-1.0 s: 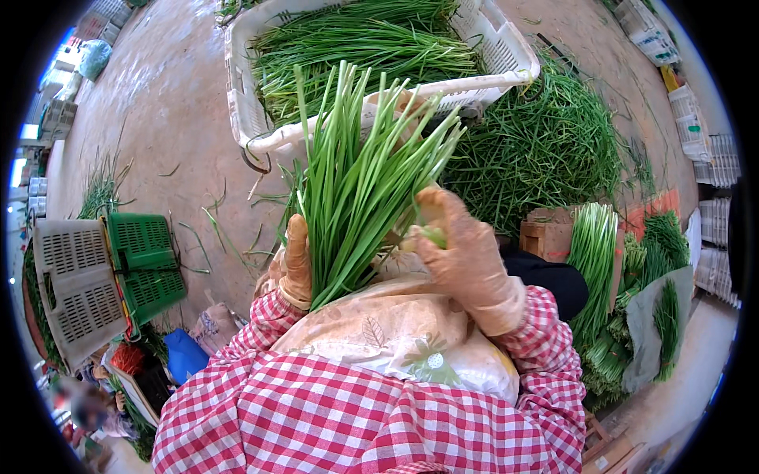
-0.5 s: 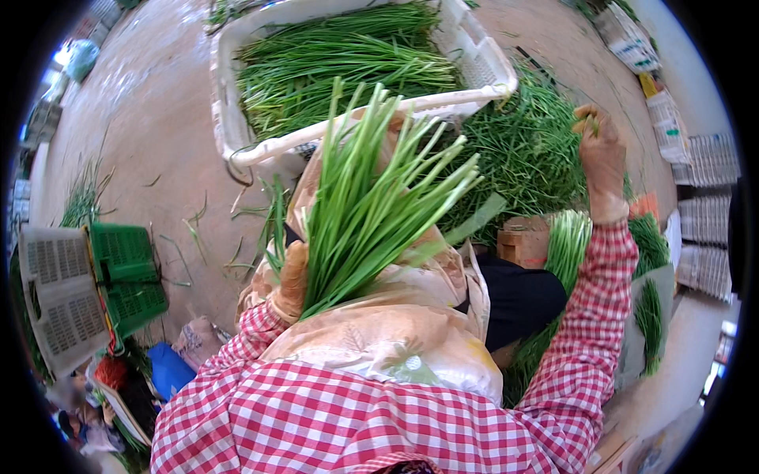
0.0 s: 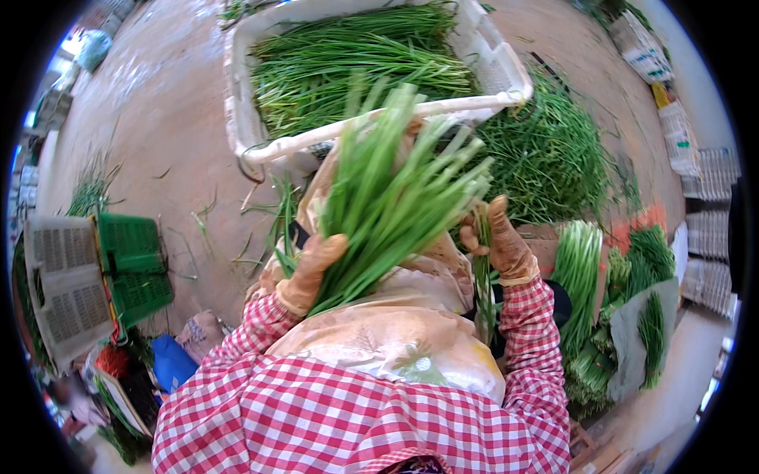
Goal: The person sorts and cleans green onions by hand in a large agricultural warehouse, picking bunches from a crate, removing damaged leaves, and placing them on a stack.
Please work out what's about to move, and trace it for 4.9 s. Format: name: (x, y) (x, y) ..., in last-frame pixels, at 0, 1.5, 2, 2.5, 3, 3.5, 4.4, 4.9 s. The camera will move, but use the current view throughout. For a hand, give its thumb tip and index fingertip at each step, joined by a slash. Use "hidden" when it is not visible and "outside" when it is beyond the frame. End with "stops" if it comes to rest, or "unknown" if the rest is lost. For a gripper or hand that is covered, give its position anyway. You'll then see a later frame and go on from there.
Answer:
large bunch of green onions: (382, 207) (460, 252) (454, 266) (418, 289) (423, 293) (422, 280) (425, 281) (433, 283)
thin green onion stalks: hidden hidden hidden (289, 198) (341, 198) (419, 159) (437, 201) (421, 236)
left hand: (339, 240)/(359, 220) (402, 289)/(438, 269) (394, 298)/(419, 279) (246, 170)/(253, 171) (415, 229)/(415, 217) (419, 170)/(428, 162) (450, 219)/(437, 235) (490, 224)/(452, 246)
right hand: (508, 197)/(452, 196) (521, 206)/(492, 192) (527, 213)/(509, 182) (531, 234)/(518, 233) (537, 242)/(517, 241) (496, 203)/(471, 173) (496, 193)/(474, 175) (522, 204)/(498, 183)

